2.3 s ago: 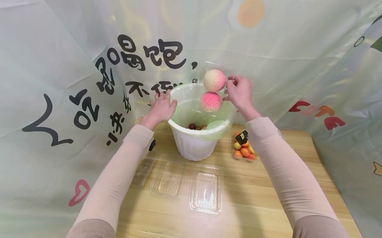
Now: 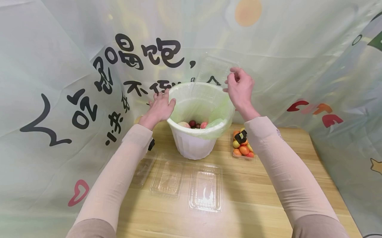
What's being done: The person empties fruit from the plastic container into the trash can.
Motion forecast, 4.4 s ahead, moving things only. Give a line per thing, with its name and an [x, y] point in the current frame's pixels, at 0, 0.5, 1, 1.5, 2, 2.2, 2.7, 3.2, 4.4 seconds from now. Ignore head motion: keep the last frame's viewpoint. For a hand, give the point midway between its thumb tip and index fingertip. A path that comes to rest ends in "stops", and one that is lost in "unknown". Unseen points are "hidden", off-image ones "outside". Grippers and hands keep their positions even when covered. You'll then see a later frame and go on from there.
clear plastic container: [215, 78] [216, 78] [223, 76] [232, 76] [243, 79] [247, 81] [256, 89] [258, 104] [252, 154]
right hand: [233, 71] [235, 71] [239, 71] [250, 71] [259, 78] [263, 80] [273, 87] [280, 101] [271, 145]

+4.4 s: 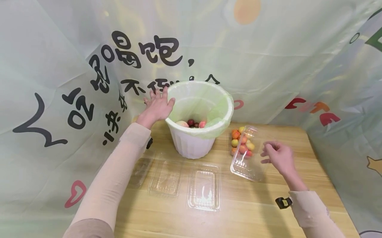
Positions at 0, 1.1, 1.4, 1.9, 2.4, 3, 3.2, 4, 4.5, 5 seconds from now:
clear plastic container: [251, 153] [245, 183] [245, 186] [243, 190] stops
right hand: [270, 144] [258, 176] [256, 179] [255, 181] [255, 177] [263, 155] [263, 150] [256, 148] [255, 147] [257, 145]

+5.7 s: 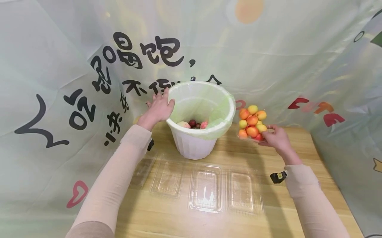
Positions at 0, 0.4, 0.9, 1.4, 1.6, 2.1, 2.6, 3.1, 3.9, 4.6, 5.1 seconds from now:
clear plastic container: [252, 125] [256, 111] [254, 98] [243, 88] [236, 84] [218, 77] [209, 80] [210, 80] [209, 79] stops
bunch of small orange and yellow fruit: [252, 123] [256, 109] [254, 96] [243, 86] [236, 83] [217, 77] [207, 84] [209, 82] [209, 79] stops
right hand: [267, 130] [273, 116] [271, 103] [260, 93] [253, 90] [236, 84] [229, 85] stops

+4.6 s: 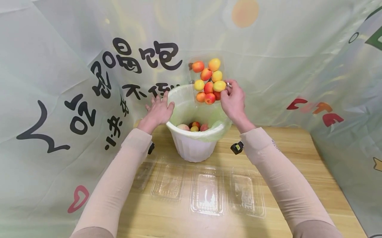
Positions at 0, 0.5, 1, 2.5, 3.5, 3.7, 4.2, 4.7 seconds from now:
clear plastic container: [208, 81] [208, 79] [207, 77] [207, 73] [207, 72] [208, 72] [208, 72] [210, 70]

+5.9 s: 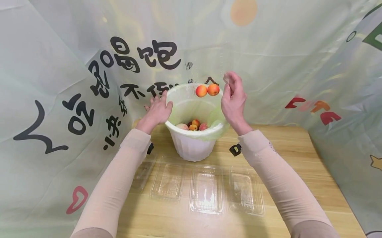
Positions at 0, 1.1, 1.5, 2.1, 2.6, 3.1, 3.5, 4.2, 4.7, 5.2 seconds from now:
clear plastic container: [208, 69] [211, 67] [215, 68] [217, 68] [236, 68] [251, 86] [257, 102] [250, 125] [243, 140] hidden
bunch of small orange and yellow fruit: [207, 90] [208, 87] [202, 90] [194, 125] stops
right hand: [230, 79] [233, 77] [234, 76] [236, 78] [254, 81] [269, 94] [274, 108] [265, 133] [262, 144] unknown

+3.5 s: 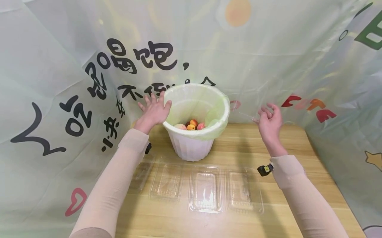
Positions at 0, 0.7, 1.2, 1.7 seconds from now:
clear plastic container: [253, 101] [247, 124] [240, 139] hidden
right hand: [270, 106] [262, 132] [259, 143] unknown

